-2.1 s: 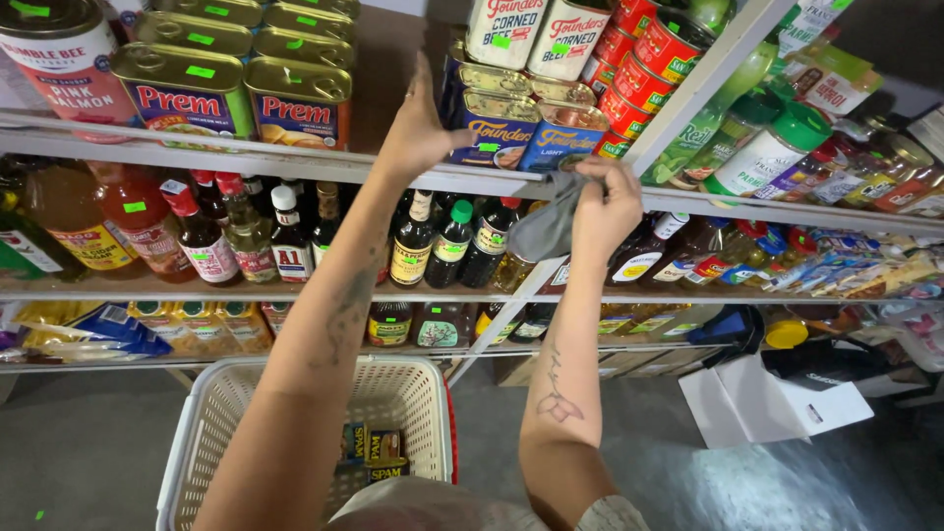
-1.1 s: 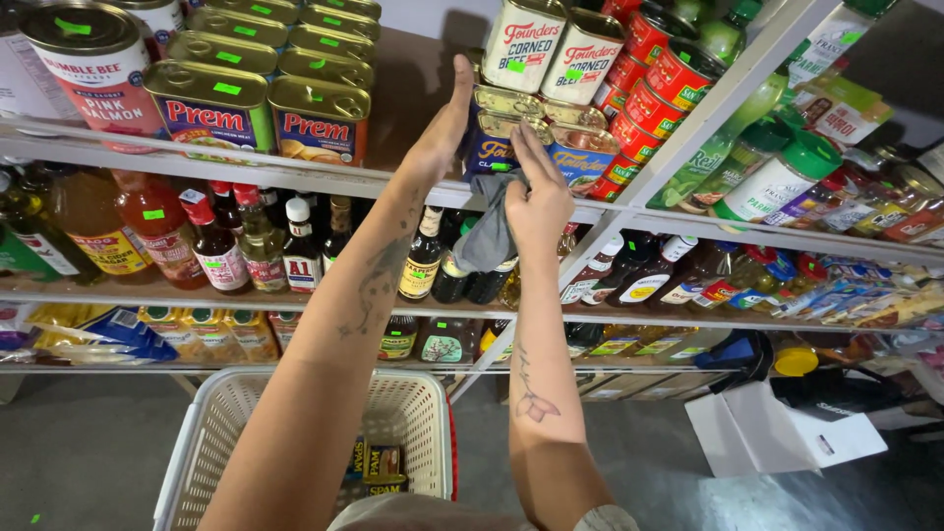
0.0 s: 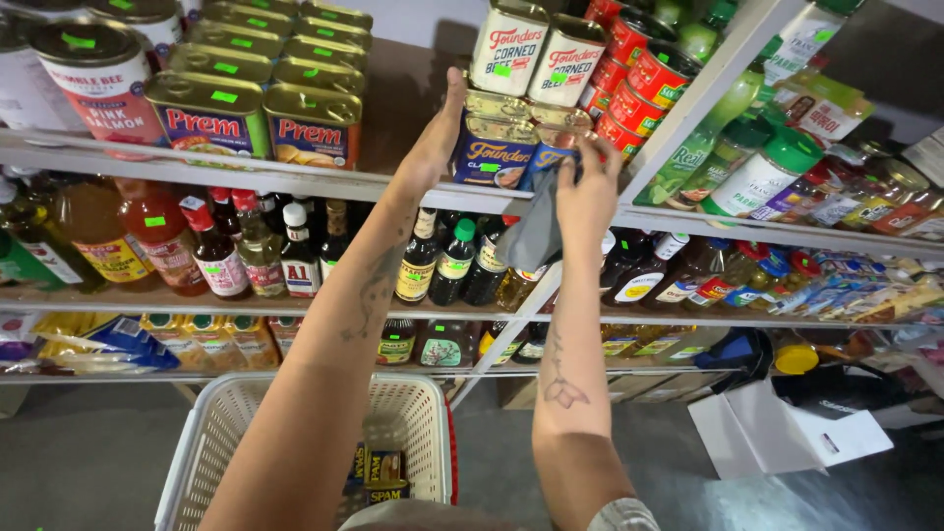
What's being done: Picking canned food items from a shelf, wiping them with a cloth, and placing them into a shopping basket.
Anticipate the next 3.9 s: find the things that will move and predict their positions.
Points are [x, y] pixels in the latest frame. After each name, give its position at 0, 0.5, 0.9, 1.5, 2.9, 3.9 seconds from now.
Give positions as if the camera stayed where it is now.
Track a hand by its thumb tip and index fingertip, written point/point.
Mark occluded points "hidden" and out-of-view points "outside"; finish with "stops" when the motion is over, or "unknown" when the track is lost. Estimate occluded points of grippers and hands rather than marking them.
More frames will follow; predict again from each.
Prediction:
grey cloth: [534, 229] [545, 237] [537, 229] [533, 217] [526, 218] [559, 227]
left hand: [450, 79]/[480, 78] [404, 74]/[443, 60] [433, 56]/[472, 94] [469, 44]/[462, 65] [482, 155]/[459, 83] [489, 166]/[478, 101]
right hand: [568, 163]/[579, 140] [565, 158]/[565, 136] [557, 155]/[559, 135] [559, 157]/[564, 128] [560, 160]/[576, 129] [548, 159]/[564, 109]

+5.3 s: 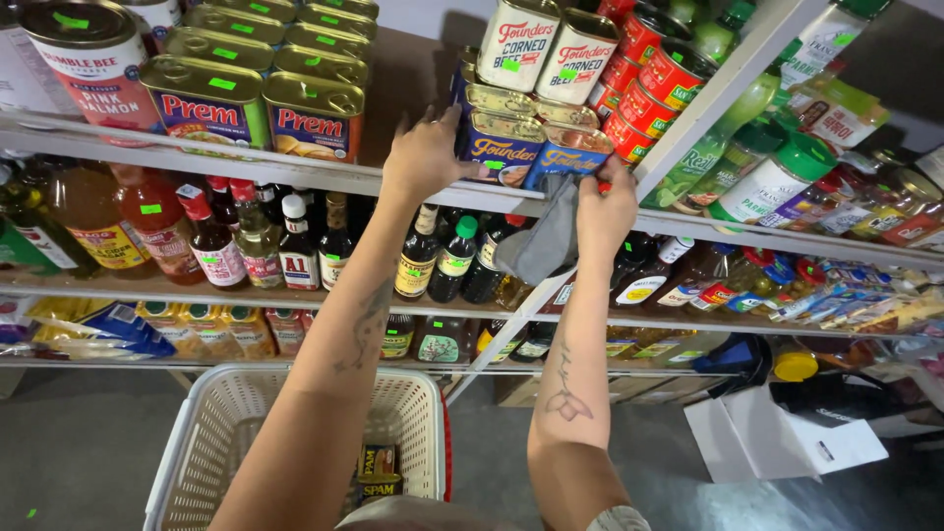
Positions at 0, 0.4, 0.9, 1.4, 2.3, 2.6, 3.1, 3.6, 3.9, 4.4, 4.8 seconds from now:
grey cloth: [541, 236] [543, 240] [524, 268] [365, 396] [425, 467] [417, 453] [391, 391] [355, 325] [295, 362] [287, 338] [342, 335]
blue SPAM can with gold lid: [379, 487] [379, 487] [379, 487] [379, 487] [416, 435] [407, 437] [346, 417] [307, 382] [261, 332] [252, 320] [242, 327]
dark blue Founders Classic can: [501, 149] [501, 150] [455, 171] stops
light blue Founders Light can: [569, 158] [570, 158] [537, 194] hidden hidden hidden hidden [515, 190] stops
left hand: [486, 174]/[453, 110] [483, 173]/[451, 108] [459, 205]/[440, 176] [356, 398]/[355, 391] [408, 467]/[400, 463] [415, 470]/[404, 455] [369, 436]/[342, 419] [341, 398]/[297, 351] [286, 321]/[257, 296] [262, 301]/[271, 279] [306, 305]/[255, 275]
right hand: [589, 178]/[613, 154] [586, 182]/[601, 159] [559, 227]/[571, 208] [361, 394]/[364, 362] [430, 449]/[419, 433] [428, 451]/[420, 435] [380, 398]/[393, 367] [346, 300]/[368, 284] [269, 383]/[275, 331] [262, 343]/[282, 287] [310, 342]/[352, 293]

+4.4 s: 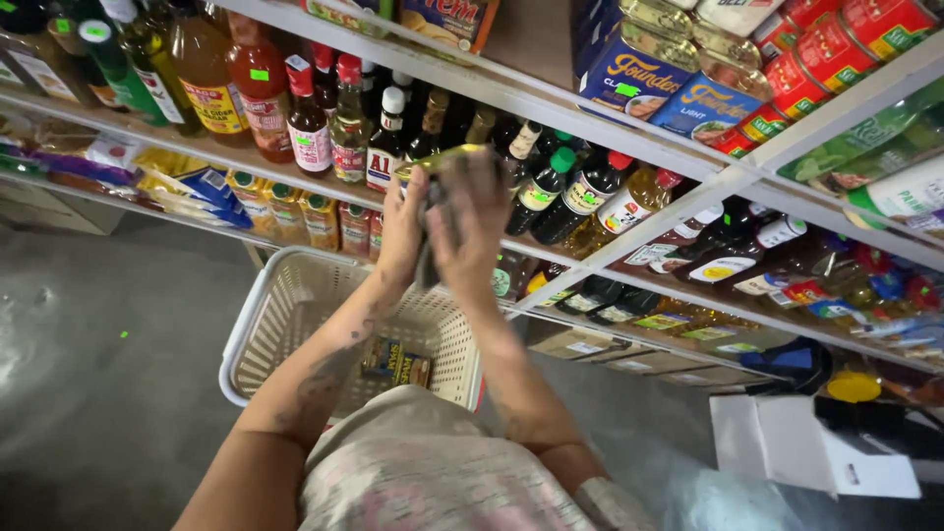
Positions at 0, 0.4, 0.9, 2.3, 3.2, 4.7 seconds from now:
grey cloth: [450, 207] [486, 221] [481, 236] [465, 231] [492, 211] [524, 274]
blue SPAM can with gold lid: [438, 177] [445, 173] [451, 214] [472, 202] [470, 163] [501, 166]
left hand: [421, 174]/[424, 158] [469, 181]/[419, 147] [448, 206]/[461, 157] [493, 230]/[479, 188] [431, 160]/[478, 172] [486, 172]/[455, 129]
right hand: [428, 206]/[456, 157] [457, 221]/[504, 183] [466, 216]/[472, 172] [480, 189]/[479, 152] [492, 202]/[516, 158] [541, 214]/[540, 189]

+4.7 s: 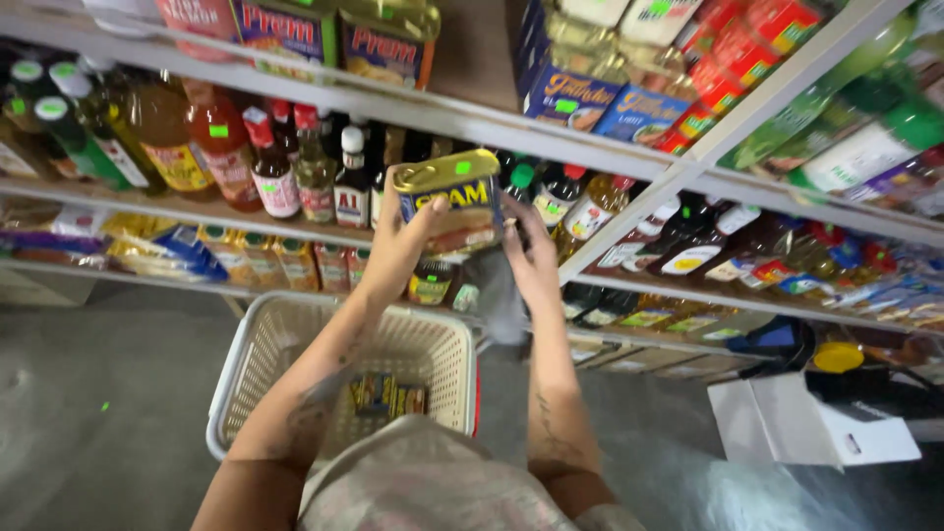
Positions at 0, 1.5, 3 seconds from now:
grey cloth: [497, 292] [508, 210] [491, 205]
blue SPAM can with gold lid: [448, 201] [510, 56] [496, 53]
left hand: [446, 201]/[412, 162] [502, 83]/[490, 34] [468, 89]/[450, 35]
right hand: [506, 232]/[502, 208] [513, 147]/[520, 89] [499, 147]/[514, 120]

